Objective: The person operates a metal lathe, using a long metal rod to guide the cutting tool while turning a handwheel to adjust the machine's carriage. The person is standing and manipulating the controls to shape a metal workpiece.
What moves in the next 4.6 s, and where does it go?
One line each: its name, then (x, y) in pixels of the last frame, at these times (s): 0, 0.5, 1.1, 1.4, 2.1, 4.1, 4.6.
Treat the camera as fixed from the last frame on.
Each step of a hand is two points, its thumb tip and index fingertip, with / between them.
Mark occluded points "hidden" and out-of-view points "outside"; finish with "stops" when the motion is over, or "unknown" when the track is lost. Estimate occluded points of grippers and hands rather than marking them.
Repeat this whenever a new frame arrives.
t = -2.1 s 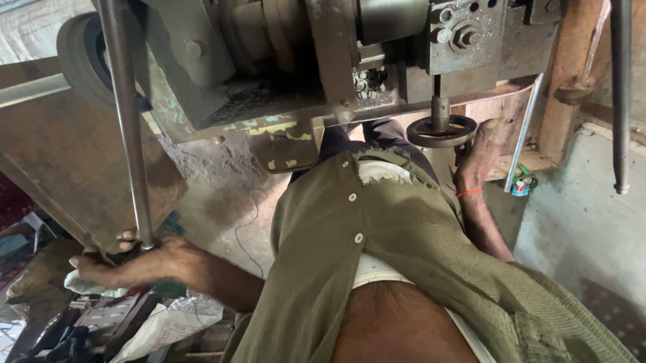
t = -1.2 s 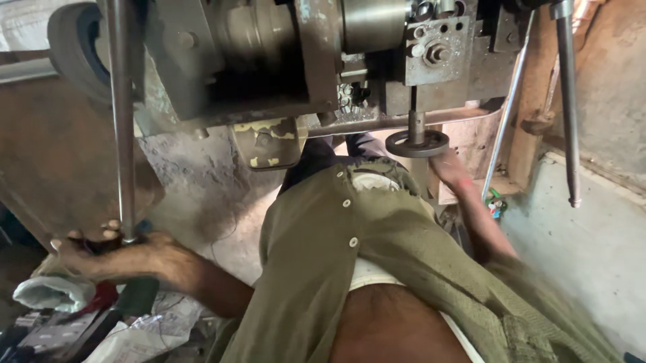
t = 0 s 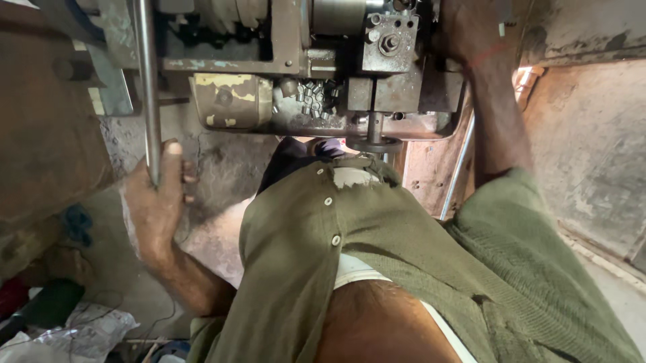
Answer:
long steel lever rod: (149, 91) (155, 100) (153, 99) (157, 98) (160, 95) (160, 89) (158, 76)
left hand: (172, 147)/(178, 149) (180, 144)/(185, 146) (177, 142)/(181, 143) (181, 141)/(185, 143) (183, 139)/(184, 140) (188, 144)/(189, 144) (187, 146)/(190, 153)

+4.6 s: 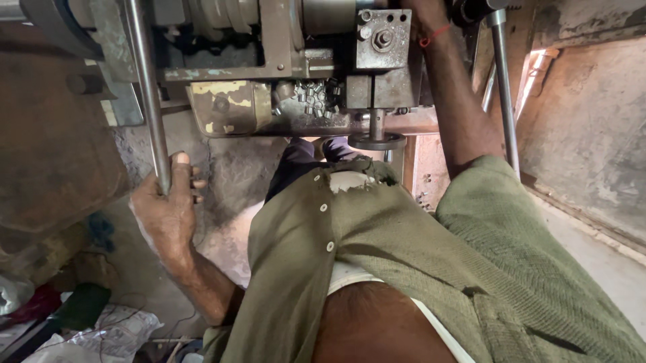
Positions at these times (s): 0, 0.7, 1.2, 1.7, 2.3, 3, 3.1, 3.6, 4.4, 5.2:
long steel lever rod: (149, 93) (122, 89) (79, 107) (76, 84) (69, 62) (71, 70) (67, 71) (68, 71) (73, 81) (67, 85)
metal lathe handwheel: (376, 141) (376, 141) (376, 141) (371, 143) (374, 126) (371, 123) (369, 120) (365, 111) (364, 119) (362, 121)
left hand: (182, 157)/(187, 163) (107, 177)/(103, 164) (4, 231)/(31, 218) outside/(6, 221) outside outside outside outside outside outside

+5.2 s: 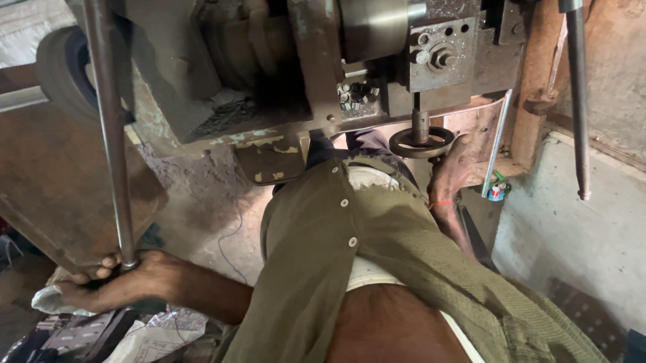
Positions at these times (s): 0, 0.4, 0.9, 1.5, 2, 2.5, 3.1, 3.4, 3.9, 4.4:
long steel lever rod: (112, 131) (126, 144) (117, 123) (120, 132) (115, 132) (110, 130) (106, 130) (111, 129) (124, 134) (110, 133)
left hand: (57, 291)/(89, 282) (60, 288)/(82, 274) (62, 281)/(79, 270) (76, 291)/(77, 270) (62, 292)/(79, 271) (58, 291)/(78, 275) (59, 299)/(67, 271) (51, 286)/(57, 258) (114, 284)/(80, 272) (57, 287)/(70, 266)
right hand: (469, 137)/(438, 148) (470, 134)/(446, 156) (395, 150)/(389, 142) (418, 149)/(416, 143) (416, 161)/(414, 148) (440, 148)/(425, 153) (455, 138)/(433, 157) (405, 141)/(402, 143) (418, 146)/(411, 137) (422, 146)/(415, 139)

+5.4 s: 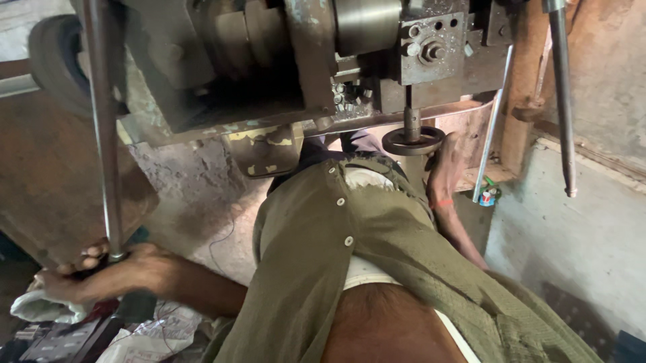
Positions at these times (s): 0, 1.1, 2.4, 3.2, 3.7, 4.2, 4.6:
left hand: (45, 283)/(77, 270) (47, 282)/(60, 264) (60, 297)/(51, 264) (54, 290)/(54, 262) (43, 285)/(70, 271) (51, 293)/(50, 263) (45, 292)/(66, 269)
right hand: (447, 140)/(426, 156) (407, 163)/(401, 154) (402, 145)/(401, 150) (403, 162)/(394, 154) (423, 148)/(414, 156) (455, 137)/(429, 141) (410, 150)/(408, 150)

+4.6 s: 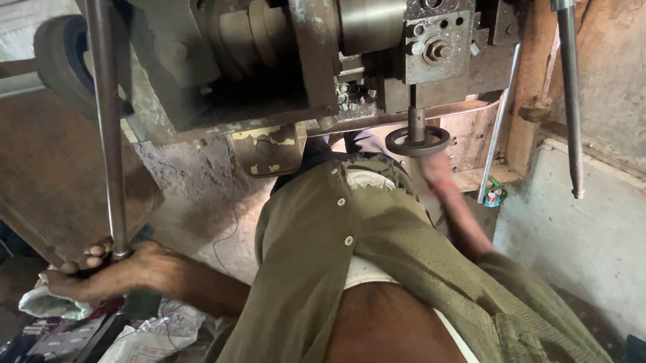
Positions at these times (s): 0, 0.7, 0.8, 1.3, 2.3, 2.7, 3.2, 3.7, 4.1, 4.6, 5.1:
left hand: (51, 287)/(71, 265) (61, 280)/(78, 265) (50, 278)/(80, 269) (54, 281)/(77, 263) (49, 278)/(73, 266) (121, 260)/(80, 265) (57, 278)/(73, 260) (48, 279)/(77, 268) (56, 285)/(68, 263) (48, 275)/(72, 261) (71, 282)/(76, 261)
right hand: (414, 146)/(411, 146) (406, 158)/(397, 148) (427, 159)/(417, 153) (449, 140)/(427, 139) (407, 146)/(407, 146) (403, 153)/(400, 144) (429, 156)/(420, 148) (452, 138)/(426, 138) (465, 134)/(437, 137) (410, 150)/(409, 145) (417, 150)/(408, 141)

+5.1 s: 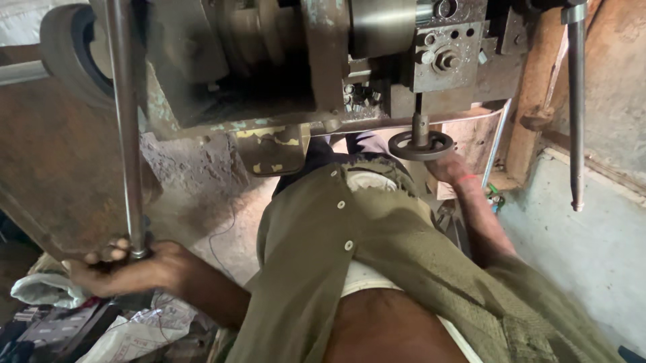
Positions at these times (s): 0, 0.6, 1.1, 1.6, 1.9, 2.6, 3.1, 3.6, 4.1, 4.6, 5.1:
long steel lever rod: (128, 127) (119, 122) (117, 125) (123, 124) (117, 125) (120, 127) (115, 126) (118, 127) (121, 126) (121, 122) (128, 117)
left hand: (73, 277)/(79, 257) (49, 275)/(70, 257) (57, 274)/(76, 258) (59, 272)/(85, 260) (56, 276)/(80, 255) (54, 282)/(58, 257) (50, 279)/(78, 267) (54, 276)/(77, 262) (56, 275)/(83, 266) (56, 272)/(79, 266) (61, 278)/(68, 256)
right hand: (421, 155)/(412, 146) (400, 158)/(403, 148) (469, 142)/(440, 137) (421, 154)/(420, 153) (429, 152)/(425, 150) (415, 173)/(407, 164) (439, 152)/(420, 156) (472, 145)/(449, 148) (413, 159)/(406, 158) (406, 167)/(397, 156) (423, 165)/(418, 163)

